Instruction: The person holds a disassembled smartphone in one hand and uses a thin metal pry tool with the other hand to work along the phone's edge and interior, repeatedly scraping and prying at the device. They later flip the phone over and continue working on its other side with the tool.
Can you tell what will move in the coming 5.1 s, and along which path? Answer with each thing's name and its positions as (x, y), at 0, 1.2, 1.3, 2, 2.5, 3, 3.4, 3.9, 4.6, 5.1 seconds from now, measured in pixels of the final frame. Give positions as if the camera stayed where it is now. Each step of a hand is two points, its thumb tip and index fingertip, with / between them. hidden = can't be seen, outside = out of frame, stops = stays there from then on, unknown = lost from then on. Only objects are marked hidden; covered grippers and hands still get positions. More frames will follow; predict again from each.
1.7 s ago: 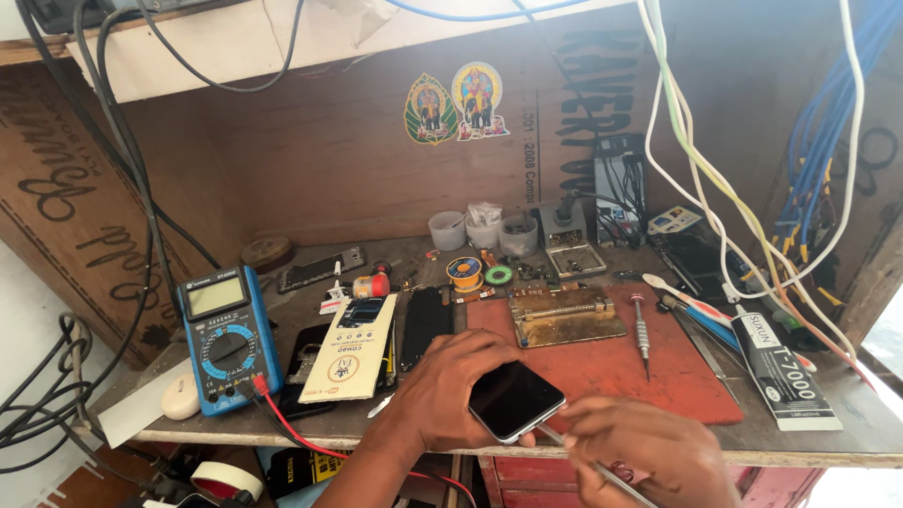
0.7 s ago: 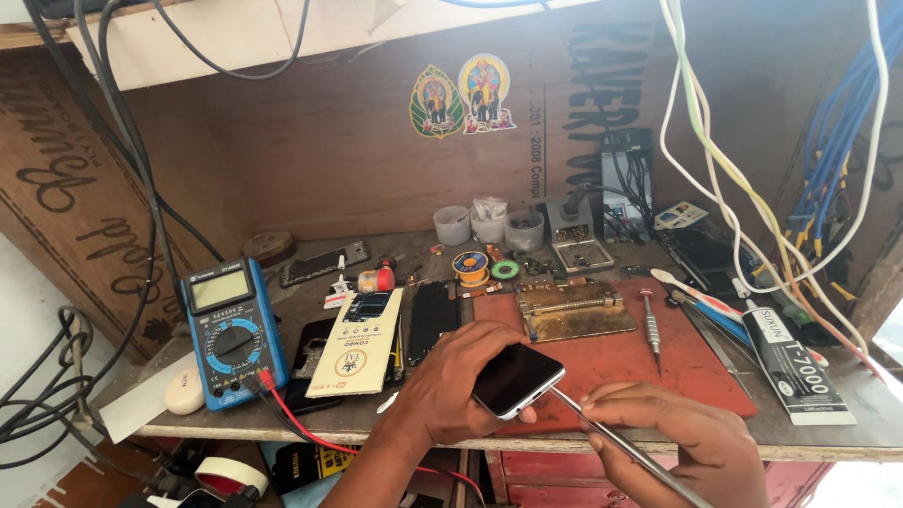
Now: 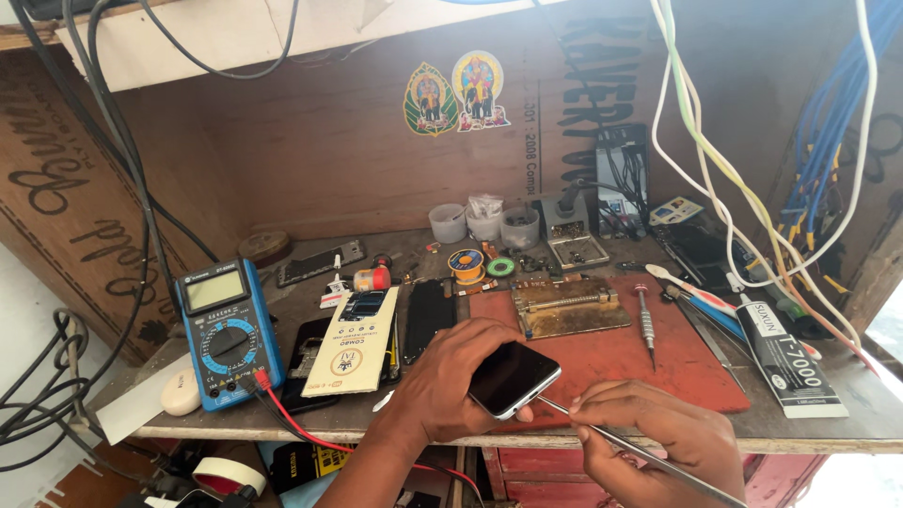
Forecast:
right hand: (584, 436)/(582, 417) (577, 435)/(576, 416) (573, 430)/(574, 412) (593, 428)/(588, 418) (577, 434)/(575, 412) (573, 440)/(563, 416) (576, 437)/(572, 414) (587, 433)/(583, 412) (582, 426)/(578, 401) (586, 423)/(584, 410)

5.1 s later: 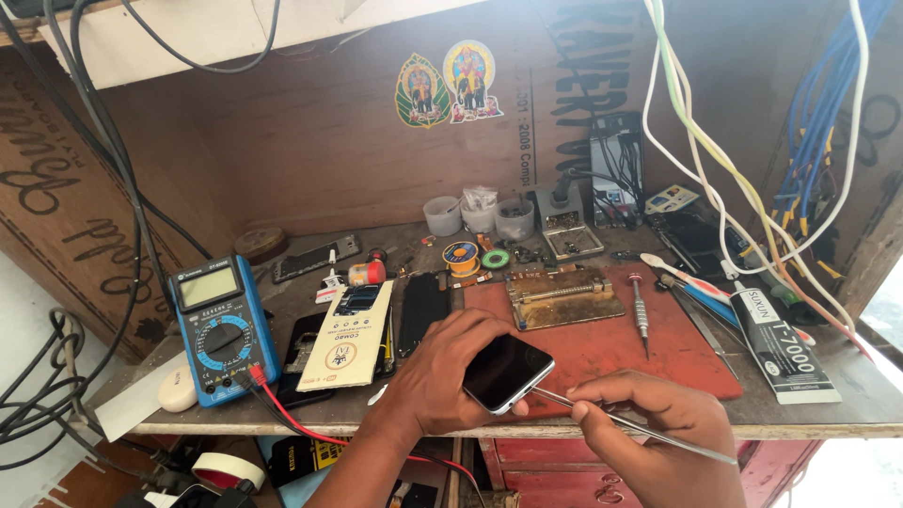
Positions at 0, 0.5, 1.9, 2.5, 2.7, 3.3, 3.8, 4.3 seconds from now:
thin metal tweezers (pry tool): (632, 426) (628, 419) (606, 453) (616, 447) (597, 457) (618, 447) (658, 445) (658, 411)
right hand: (582, 413)/(580, 400) (580, 404)/(579, 397) (566, 437)/(564, 416) (565, 429)/(556, 401) (558, 440)/(556, 416) (573, 432)/(567, 408) (600, 435)/(594, 420) (616, 409)/(607, 392)

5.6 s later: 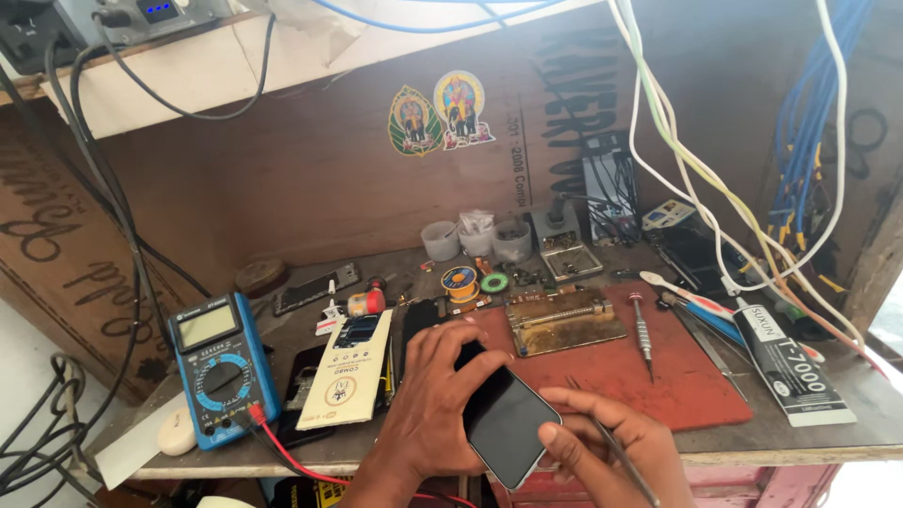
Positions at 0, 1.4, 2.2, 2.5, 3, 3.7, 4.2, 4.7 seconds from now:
disassembled smartphone: (502, 416) (465, 369) (472, 381) (483, 382) stops
thin metal tweezers (pry tool): (618, 450) (567, 409) (601, 420) (569, 444) (558, 453) (550, 439) (544, 442) (545, 448)
left hand: (505, 442)/(501, 359) (441, 334)/(504, 343) (441, 336)/(507, 380) (450, 345)/(522, 383) (454, 346)/(527, 382) (455, 338)/(524, 382) (456, 331)/(519, 376) (459, 328)/(527, 380)
right hand: (546, 431)/(552, 399) (518, 443)/(520, 393) (589, 418)/(590, 403) (554, 451)/(559, 430) (526, 441)/(518, 426) (517, 424)/(509, 408) (508, 429)/(501, 414) (507, 434)/(500, 419)

